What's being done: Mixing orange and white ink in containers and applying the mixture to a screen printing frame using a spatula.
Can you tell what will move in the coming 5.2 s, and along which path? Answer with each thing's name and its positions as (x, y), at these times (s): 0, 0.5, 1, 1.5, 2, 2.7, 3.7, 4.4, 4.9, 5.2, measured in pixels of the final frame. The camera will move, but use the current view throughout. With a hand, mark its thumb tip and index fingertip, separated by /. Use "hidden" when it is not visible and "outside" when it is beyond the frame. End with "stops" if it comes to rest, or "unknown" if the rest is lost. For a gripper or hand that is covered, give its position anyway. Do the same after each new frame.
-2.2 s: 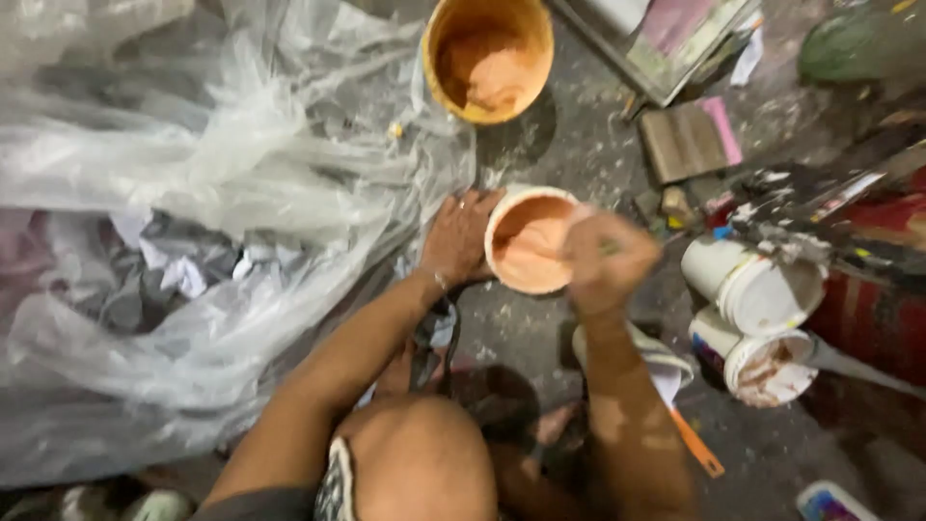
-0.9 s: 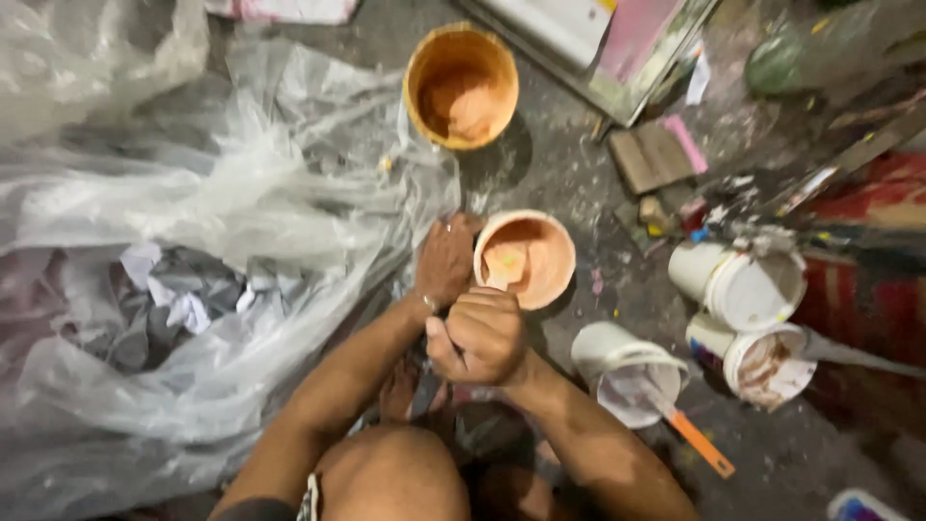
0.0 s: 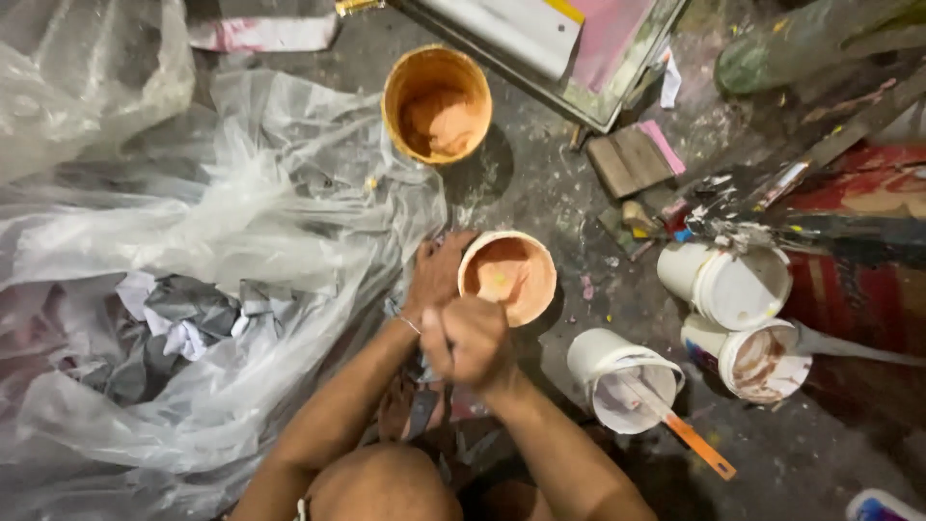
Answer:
small white tub of orange ink: (506, 279) (507, 260) (496, 268) (497, 279) (501, 266) (504, 271) (503, 272) (498, 274) (500, 273) (507, 270)
green-handled spatula: (488, 300) (513, 270) (493, 300) (493, 297) (513, 277) (507, 295) (509, 301) (495, 271) (496, 275) (497, 281)
left hand: (477, 273)/(475, 236) (478, 289)/(479, 216) (473, 294)/(479, 217) (469, 303)/(458, 229) (476, 287)/(463, 227) (481, 287)/(473, 233) (478, 281)/(473, 241) (485, 297)/(471, 237) stops
right hand: (423, 314)/(449, 350) (458, 286)/(479, 320) (444, 334)/(469, 364) (426, 314)/(453, 347) (455, 300)/(475, 331) (443, 333)/(471, 355) (459, 312)/(459, 327) (500, 272)/(514, 295) (467, 267)/(505, 293) (469, 285)/(506, 314)

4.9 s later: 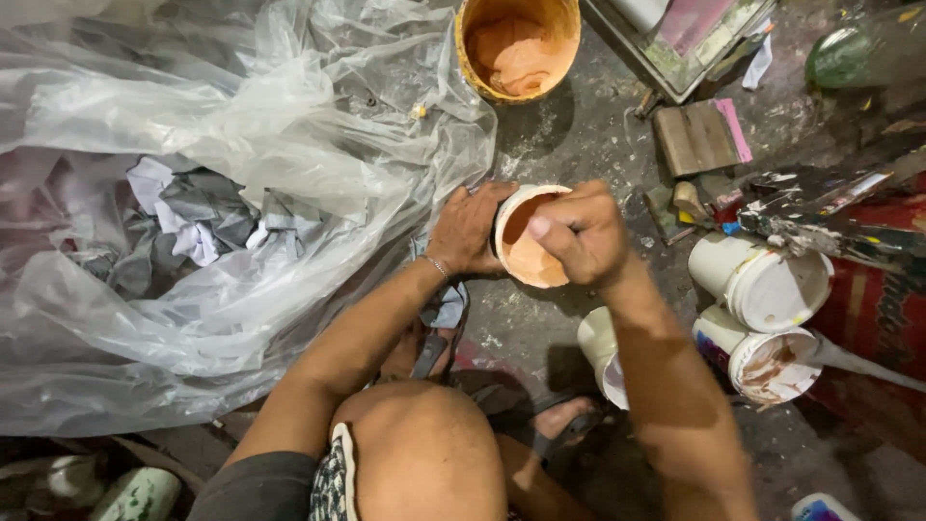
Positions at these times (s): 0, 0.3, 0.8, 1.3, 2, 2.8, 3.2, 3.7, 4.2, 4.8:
green-handled spatula: (556, 236) (549, 243) (564, 224) (546, 241) (548, 244) (575, 232) (582, 219) (559, 246) (567, 230) (580, 224)
right hand: (529, 221)/(558, 256) (519, 241)/(550, 279) (575, 160)/(565, 218) (533, 212)/(528, 276) (576, 208)/(561, 263) (593, 200)/(572, 250) (634, 174)/(618, 223) (573, 212)/(557, 262) (583, 186)/(573, 241) (600, 191)/(579, 241)

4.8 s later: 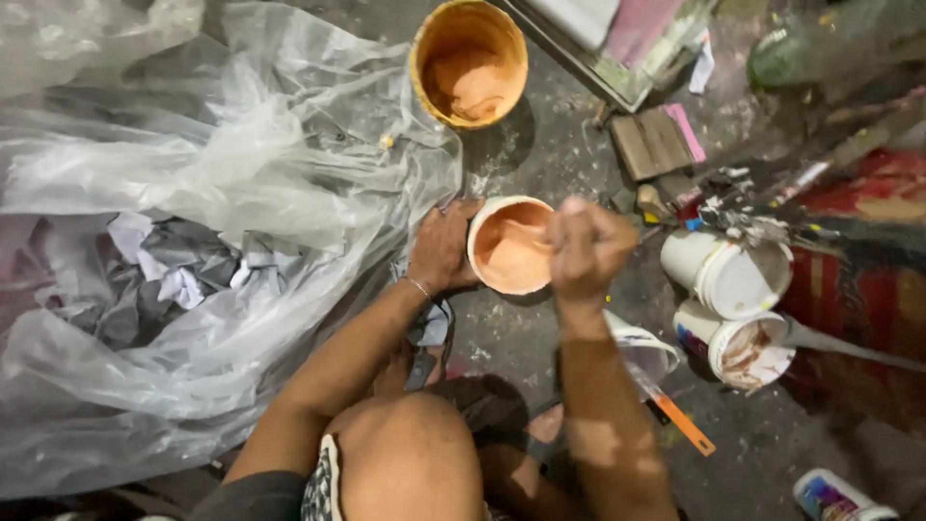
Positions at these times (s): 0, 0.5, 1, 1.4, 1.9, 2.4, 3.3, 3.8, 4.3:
small white tub of orange ink: (515, 245) (521, 247) (515, 255) (538, 268) (530, 262) (528, 259) (530, 265) (519, 249) (480, 206)
green-handled spatula: (550, 236) (517, 261) (553, 273) (629, 303) (643, 300) (644, 298) (641, 302) (647, 292) (593, 218)
left hand: (495, 262)/(482, 208) (489, 268)/(486, 206) (492, 279)/(489, 212) (517, 295)/(503, 216) (510, 299)/(496, 217) (508, 298)/(494, 217) (506, 302)/(498, 221) (501, 292)/(484, 213) (472, 260)/(441, 182)
right hand: (565, 205)/(551, 252) (514, 246)/(515, 285) (659, 254)/(631, 291) (814, 333)/(763, 374) (815, 336)/(768, 369) (815, 338)/(767, 372) (823, 339)/(767, 370) (845, 342)/(783, 378) (776, 245)/(730, 285)

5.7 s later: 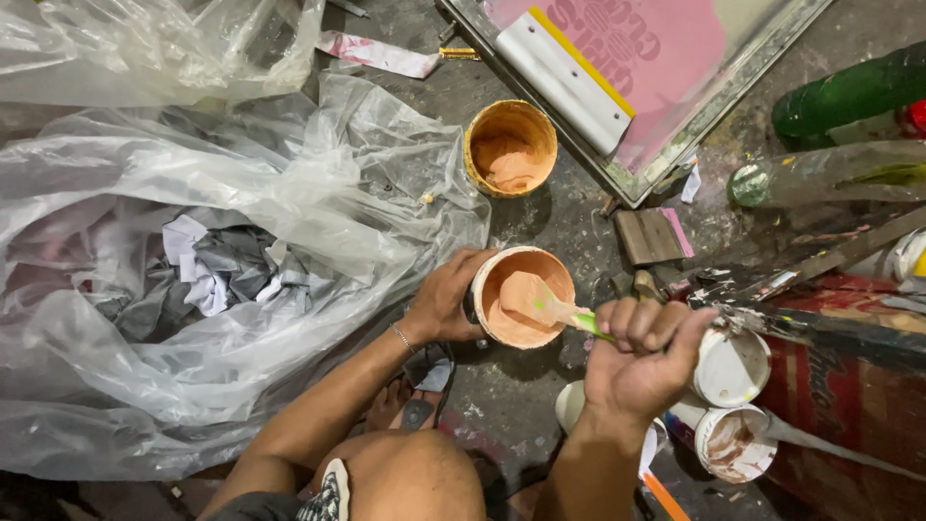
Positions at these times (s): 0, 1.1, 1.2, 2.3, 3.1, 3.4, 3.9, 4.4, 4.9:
small white tub of orange ink: (521, 297) (577, 318) stops
green-handled spatula: (564, 313) (610, 327) stops
small white ink bucket with handle: (608, 427) (608, 427) (608, 427) (623, 436) (626, 435) (629, 448) (604, 482) (581, 396) (594, 301)
orange-handled spatula: (650, 479) (640, 476) (638, 475) (640, 472) (639, 461) (644, 462) (613, 459) (633, 448) (615, 429)
left hand: (499, 328)/(497, 253) (500, 355)/(491, 325) (500, 412)/(512, 375) (588, 456)/(618, 390) (593, 461)/(622, 392) (596, 479)/(627, 407) (566, 501)/(619, 437) (521, 437)/(611, 343) (544, 368)/(595, 258)
right hand: (718, 319)/(658, 351) (681, 494)/(712, 506) (683, 511)/outside (694, 506)/outside (697, 504)/(683, 520) (715, 503)/(704, 507) outside outside outside

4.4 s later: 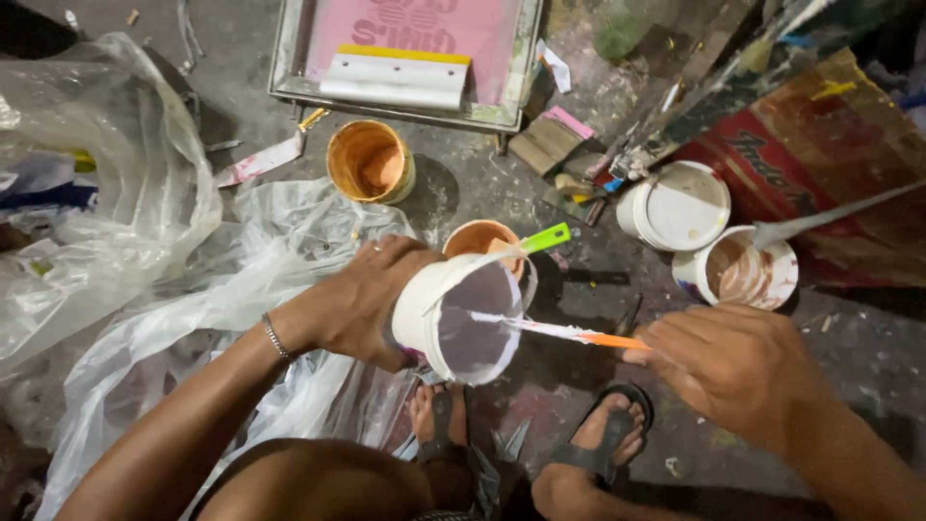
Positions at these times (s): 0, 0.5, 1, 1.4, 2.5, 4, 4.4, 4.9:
small white ink bucket with handle: (457, 318) (397, 243) (401, 253) (423, 289) (444, 311) (411, 252) (392, 200) (379, 203)
orange-handled spatula: (582, 336) (520, 332) (572, 343) (586, 331) (499, 300) (510, 292) (498, 293) (568, 286)
left hand: (411, 376)/(447, 263) (390, 315)/(366, 213) (390, 324)/(380, 245) (395, 351)/(402, 241) (408, 356)/(430, 253) (410, 275)/(365, 203) (406, 269)/(337, 185) (388, 276)/(324, 181)
right hand: (634, 353)/(645, 347) (574, 393)/(588, 361) (657, 407)/(660, 371) (672, 367)/(677, 367) (527, 308)/(552, 312) (541, 292)/(543, 326) (537, 332)/(559, 329) (674, 346)/(675, 330)

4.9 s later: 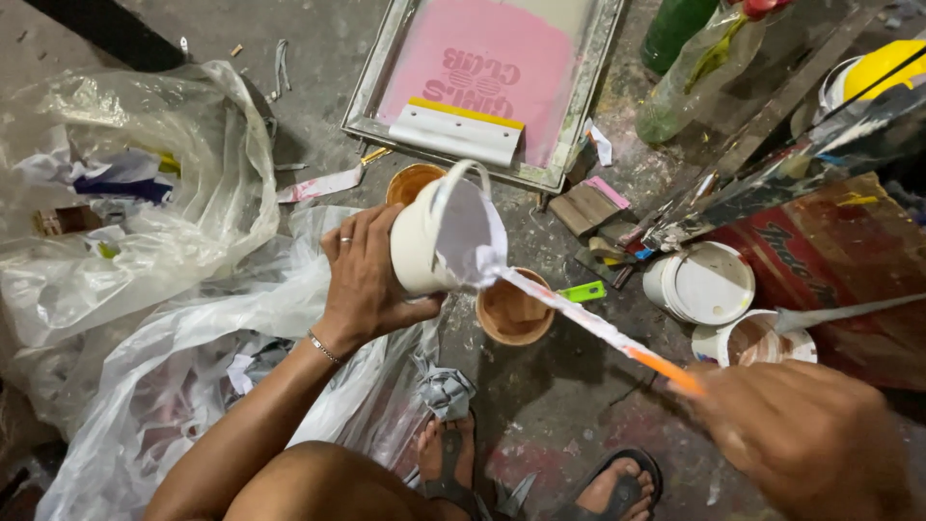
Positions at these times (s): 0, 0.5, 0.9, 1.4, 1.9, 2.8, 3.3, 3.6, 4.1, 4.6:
small white ink bucket with handle: (447, 236) (482, 283) (443, 232) (454, 241) (432, 217) (424, 210) (483, 250) (588, 364) (658, 400) (635, 375)
orange-handled spatula: (608, 334) (573, 332) (575, 320) (567, 339) (561, 343) (604, 355) (596, 330) (647, 364) (703, 360) (703, 360)
left hand: (437, 302)/(400, 210) (444, 314)/(455, 233) (431, 289)/(394, 202) (438, 302)/(406, 208) (431, 286)/(378, 201) (424, 278)/(368, 188) (475, 318)/(437, 224) (544, 396)/(573, 295) (613, 419)/(650, 355) (608, 414)/(591, 330)
right hand: (705, 403)/(707, 389) (617, 349)/(619, 377) (632, 347)/(632, 377) (613, 374)/(636, 390) (610, 383)/(628, 384) (666, 397)/(672, 399) (666, 379)/(674, 389) (704, 364)/(689, 421) (848, 464)/(810, 466) (708, 375)/(694, 382)

